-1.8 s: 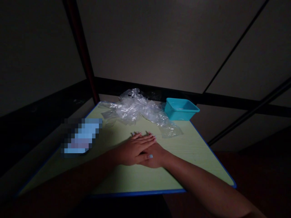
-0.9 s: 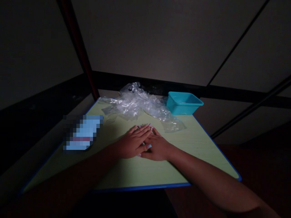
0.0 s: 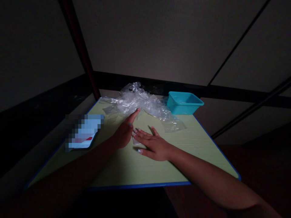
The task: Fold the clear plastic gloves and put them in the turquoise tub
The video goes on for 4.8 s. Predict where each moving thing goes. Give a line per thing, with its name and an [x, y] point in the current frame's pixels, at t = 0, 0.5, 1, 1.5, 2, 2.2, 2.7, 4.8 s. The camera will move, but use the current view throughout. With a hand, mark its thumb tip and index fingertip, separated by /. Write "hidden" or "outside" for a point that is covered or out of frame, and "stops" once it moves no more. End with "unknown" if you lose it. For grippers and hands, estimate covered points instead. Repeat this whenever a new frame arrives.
small folded clear plastic glove: [136, 140] [136, 140] [136, 140] [140, 139] [142, 138] [144, 137] [152, 135] hidden
left hand: [133, 125]/[141, 110] [142, 140]/[143, 123] [142, 141]/[142, 123] [142, 141]/[143, 123] [144, 139]/[145, 128] [143, 132]/[142, 133] [141, 129]/[141, 132] [140, 127]/[138, 135]
right hand: [139, 152]/[133, 136] [158, 123]/[156, 119] [158, 119]/[154, 121] [154, 121]/[150, 125] [150, 129]/[147, 136] [151, 128]/[147, 135] [151, 132]/[149, 129] unknown

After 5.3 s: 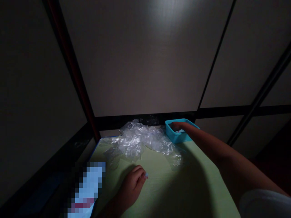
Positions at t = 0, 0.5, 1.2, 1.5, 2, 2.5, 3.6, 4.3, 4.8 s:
clear plastic glove: [168, 150] [168, 150] [168, 150] [168, 150] [160, 150] [155, 179] [154, 197] [153, 200] [155, 196]
left hand: [146, 173]/[146, 182] [146, 173]/[147, 182] [139, 164]/[141, 162] [137, 161]/[138, 159] [142, 172]/[139, 151] [134, 162]/[133, 155] [156, 192]/[154, 167] [159, 204]/[152, 168] [155, 195]/[150, 166]

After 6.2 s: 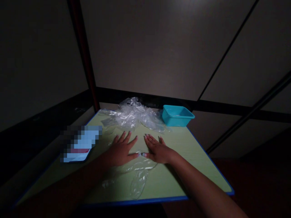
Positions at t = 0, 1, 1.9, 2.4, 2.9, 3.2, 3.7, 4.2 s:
clear plastic glove: [135, 165] [135, 161] [134, 160] [134, 159] [135, 160] stops
left hand: [138, 155]/[137, 138] [134, 151]/[132, 133] [123, 133]/[123, 132] [124, 131]/[124, 133] [132, 135]/[132, 137] [136, 144]/[136, 146] [138, 153]/[136, 157] [136, 144]/[138, 141]
right hand: [143, 155]/[144, 137] [145, 160]/[143, 141] [144, 161]/[139, 144] [144, 160]/[140, 144] [146, 157]/[142, 142] [146, 154]/[143, 140] [146, 154]/[143, 135] [147, 154]/[138, 139]

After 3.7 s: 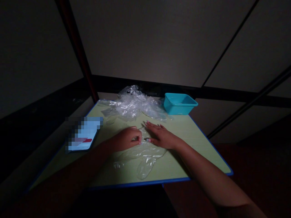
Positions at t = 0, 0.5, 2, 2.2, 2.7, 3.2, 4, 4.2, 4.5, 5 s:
left hand: [141, 142]/[139, 145] [138, 132]/[140, 130] [128, 128]/[130, 128] [131, 127]/[136, 123] [132, 135]/[135, 125] [135, 137]/[138, 126] [134, 141]/[136, 127] [134, 141]/[136, 127] [133, 141]/[136, 126] [133, 136]/[138, 127]
right hand: [149, 141]/[144, 124] [149, 141]/[140, 128] [149, 138]/[138, 128] [149, 138]/[138, 131] [149, 136]/[142, 126] [148, 137]/[146, 123] [144, 140]/[139, 126] [143, 142]/[137, 129] [146, 140]/[142, 127] [149, 139]/[147, 125]

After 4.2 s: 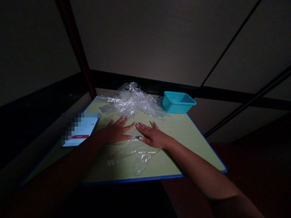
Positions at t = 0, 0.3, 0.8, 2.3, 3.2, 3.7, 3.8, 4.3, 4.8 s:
clear plastic glove: [133, 146] [133, 145] [135, 141] [136, 141] [138, 139] [135, 139] [136, 139] [136, 138] [139, 139]
left hand: [131, 137]/[134, 124] [131, 138]/[134, 123] [131, 132]/[136, 124] [134, 126]/[136, 120] [140, 134]/[143, 126] [125, 112]/[125, 116] [125, 112]/[125, 116] [129, 112]/[131, 119] [139, 142]/[144, 128]
right hand: [140, 139]/[135, 126] [144, 137]/[140, 124] [147, 136]/[145, 123] [161, 165]/[151, 163] [153, 141]/[145, 133] [149, 146]/[146, 147] [150, 145]/[147, 148] [152, 144]/[150, 146] [166, 169]/[150, 163]

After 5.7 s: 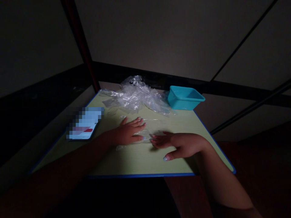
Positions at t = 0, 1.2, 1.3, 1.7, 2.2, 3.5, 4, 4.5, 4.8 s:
clear plastic glove: [143, 134] [150, 129] [150, 128] [150, 126] [151, 126] [150, 129] stops
left hand: [142, 139]/[148, 125] [144, 134]/[147, 138] [144, 133]/[146, 137] [143, 130]/[144, 134] [137, 128]/[137, 131] [138, 128]/[135, 130] [139, 125]/[136, 127] stops
right hand: [166, 162]/[151, 153] [164, 134]/[163, 127] [165, 132]/[164, 124] [165, 130]/[165, 128] [169, 132]/[169, 133] [168, 127]/[169, 130] [168, 125]/[168, 128] [167, 124]/[169, 130] [167, 124]/[169, 130]

